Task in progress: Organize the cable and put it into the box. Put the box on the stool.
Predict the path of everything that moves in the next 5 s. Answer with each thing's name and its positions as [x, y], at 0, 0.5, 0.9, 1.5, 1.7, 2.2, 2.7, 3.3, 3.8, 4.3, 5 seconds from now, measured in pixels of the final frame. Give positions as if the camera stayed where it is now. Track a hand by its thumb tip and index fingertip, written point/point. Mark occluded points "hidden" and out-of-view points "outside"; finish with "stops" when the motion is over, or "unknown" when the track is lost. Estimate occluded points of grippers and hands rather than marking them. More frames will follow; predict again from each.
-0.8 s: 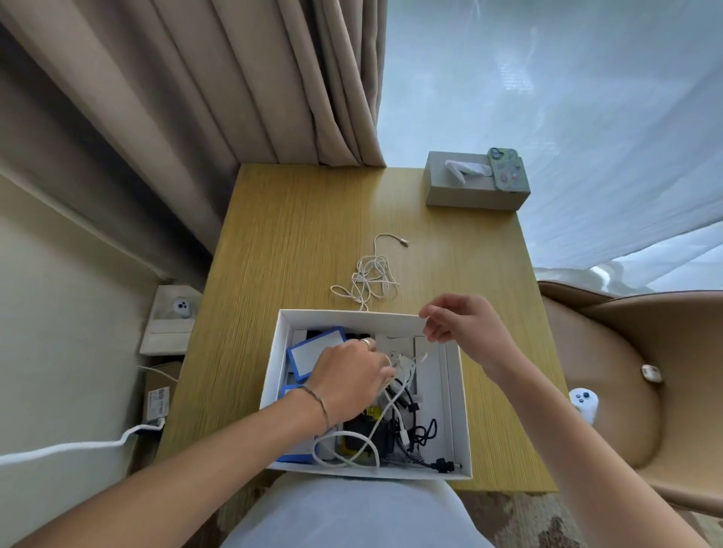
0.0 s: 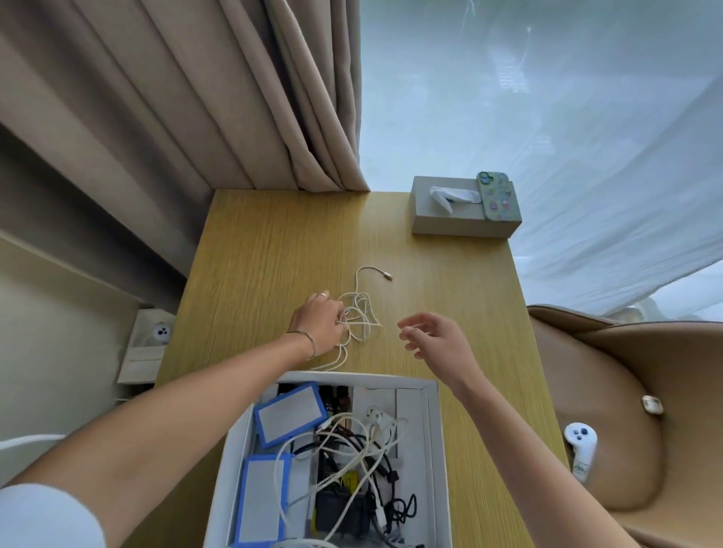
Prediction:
thin white tangled cable: [357, 316] [351, 310] [329, 300] [312, 363] [316, 418] [333, 437] [336, 446] stops
white cardboard box: [333, 469] [333, 469] [333, 469] [333, 469] [333, 469] [333, 469] [333, 469] [337, 468] [340, 466] outside outside
left hand: [347, 323]/[342, 321] [353, 275]/[364, 292] [300, 226]/[298, 262] [247, 346]/[246, 394] [266, 399]/[260, 439] [321, 434]/[317, 449] [228, 438]/[211, 460] [234, 442]/[213, 484] [243, 427]/[213, 463] [270, 484]/[221, 517] outside
right hand: [406, 329]/[398, 330] [372, 324]/[393, 270] [307, 342]/[358, 256] [346, 381]/[343, 386] [349, 421]/[339, 422] [358, 423]/[356, 387] [408, 445]/[420, 449] [439, 457]/[453, 499] [454, 470]/[458, 516] outside unknown

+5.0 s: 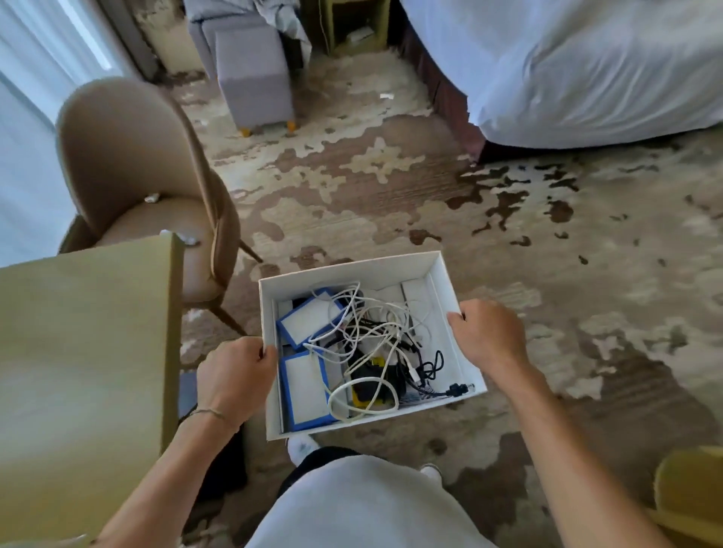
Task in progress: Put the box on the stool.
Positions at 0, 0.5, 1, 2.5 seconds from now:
white cardboard box: [366, 345] [639, 404] outside outside
left hand: [267, 343]/[255, 377] [516, 338]/[504, 358] outside/[712, 375] outside
right hand: [455, 311]/[472, 335] outside outside outside

